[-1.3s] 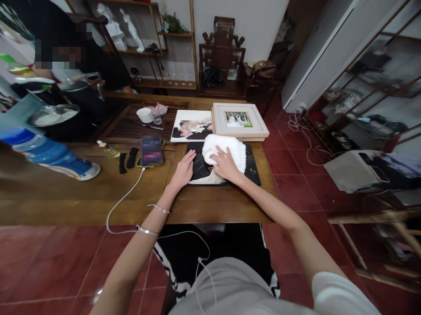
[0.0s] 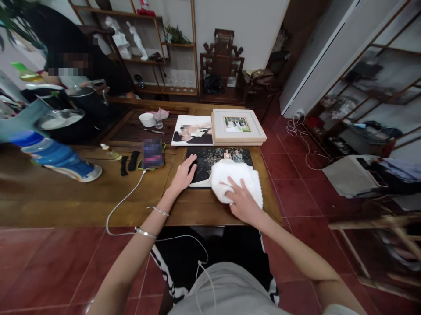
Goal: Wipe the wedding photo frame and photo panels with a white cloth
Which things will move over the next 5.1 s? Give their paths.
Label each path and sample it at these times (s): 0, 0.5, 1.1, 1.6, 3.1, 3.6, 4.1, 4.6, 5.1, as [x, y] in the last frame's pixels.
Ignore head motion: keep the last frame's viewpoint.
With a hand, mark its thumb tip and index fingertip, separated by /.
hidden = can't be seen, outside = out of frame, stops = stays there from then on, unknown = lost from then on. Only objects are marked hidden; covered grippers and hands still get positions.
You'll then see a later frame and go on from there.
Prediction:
white fluffy cloth: [236, 182] [225, 159] [234, 157] [248, 187] [249, 167] [247, 160] [241, 184] [247, 156] [251, 190]
right hand: [236, 204]/[221, 199] [220, 166]/[213, 167] [232, 168]/[223, 165] [251, 210]/[240, 210] [250, 186]/[240, 184] [250, 177]/[240, 175] [244, 207]/[233, 207] [247, 169]/[238, 168] [262, 214]/[249, 216]

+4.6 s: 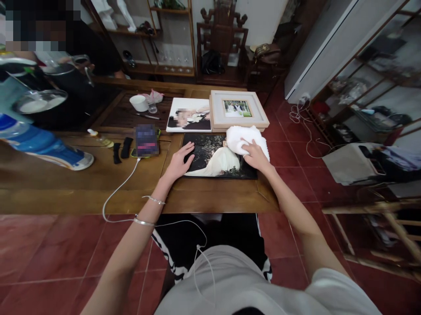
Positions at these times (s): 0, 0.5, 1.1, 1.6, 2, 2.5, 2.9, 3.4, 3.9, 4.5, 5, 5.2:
white fluffy cloth: [247, 143] [251, 178] [247, 140] [250, 175] [245, 139] [228, 170] [226, 143] [220, 160] [216, 163] [229, 146] [225, 173] [236, 158]
right hand: [247, 157]/[238, 155] [261, 202]/[248, 204] [247, 156]/[239, 155] [258, 198]/[248, 200] [243, 155]/[236, 153] [230, 194]/[217, 193] [221, 159]/[211, 153] [219, 180]/[206, 176] [215, 185]/[203, 183] [221, 163]/[213, 156] [230, 195]/[218, 196] [234, 178]/[224, 175]

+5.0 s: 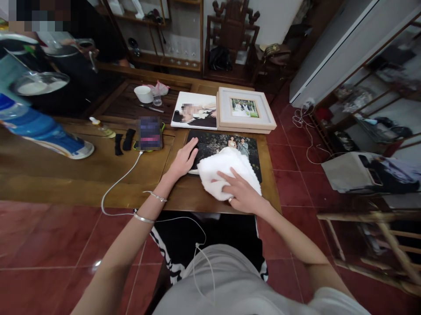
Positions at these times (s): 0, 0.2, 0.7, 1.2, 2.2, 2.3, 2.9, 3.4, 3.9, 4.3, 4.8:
white fluffy cloth: [229, 173] [241, 158] [208, 134] [256, 143] [251, 156] [252, 169] [255, 139] [253, 176] [250, 144] [241, 172] [240, 146]
right hand: [233, 196]/[220, 196] [238, 179]/[228, 175] [200, 143]/[192, 138] [254, 159]/[248, 159] [251, 178]/[242, 176] [253, 192]/[244, 190] [254, 153]/[249, 154] [257, 199]/[248, 200] [245, 159]/[238, 158] [239, 194]/[229, 190] [232, 161]/[224, 155]

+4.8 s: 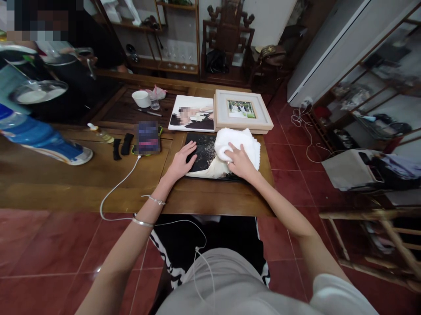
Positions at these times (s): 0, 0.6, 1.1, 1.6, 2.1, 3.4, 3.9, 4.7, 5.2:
white fluffy cloth: [237, 147] [230, 150] [224, 171] [224, 146] [223, 169] [241, 176] [230, 148] [251, 140] [245, 177]
right hand: [231, 163]/[222, 157] [225, 168]/[215, 161] [220, 190]/[210, 187] [218, 162]/[209, 156] [219, 193]/[209, 191] [239, 201]/[231, 200] [223, 161]/[216, 161] [247, 152]/[246, 155] [251, 202]/[242, 203]

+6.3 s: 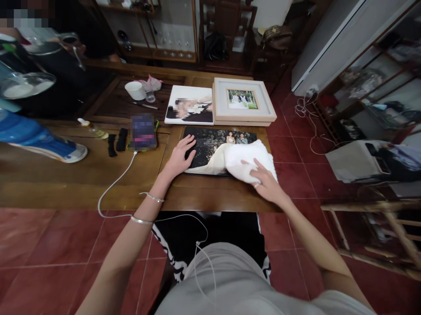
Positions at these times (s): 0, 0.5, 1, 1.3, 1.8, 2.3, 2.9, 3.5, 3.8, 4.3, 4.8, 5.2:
white fluffy cloth: [251, 162] [243, 146] [231, 147] [232, 137] [228, 158] [227, 144] [229, 144] [229, 145] [229, 145] [225, 147] stops
right hand: [253, 183]/[249, 186] [237, 162]/[230, 161] [227, 164]/[218, 161] [227, 152]/[218, 150] [215, 174]/[207, 168] [219, 164]/[210, 156] [220, 159]/[211, 154] [220, 158]/[210, 152] [220, 159]/[210, 152] [216, 162]/[207, 158] stops

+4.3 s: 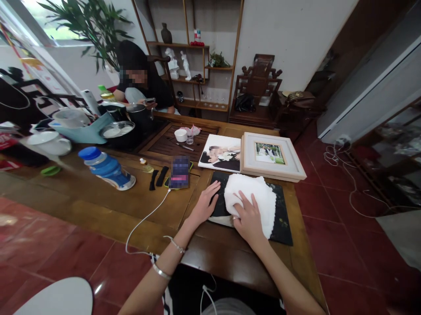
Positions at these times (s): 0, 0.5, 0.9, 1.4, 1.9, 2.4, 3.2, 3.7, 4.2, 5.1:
white fluffy cloth: [250, 199] [250, 199] [250, 200] [250, 200] [240, 203] [238, 220] [233, 182] [260, 190] [279, 214] [277, 198]
right hand: [239, 215]/[231, 208] [239, 216]/[230, 208] [239, 215]/[230, 208] [239, 215]/[230, 207] [232, 226]/[221, 222] [237, 248]/[223, 243] [228, 185]/[224, 186] [256, 197]/[250, 193] [275, 234]/[268, 232] [272, 213]/[266, 211]

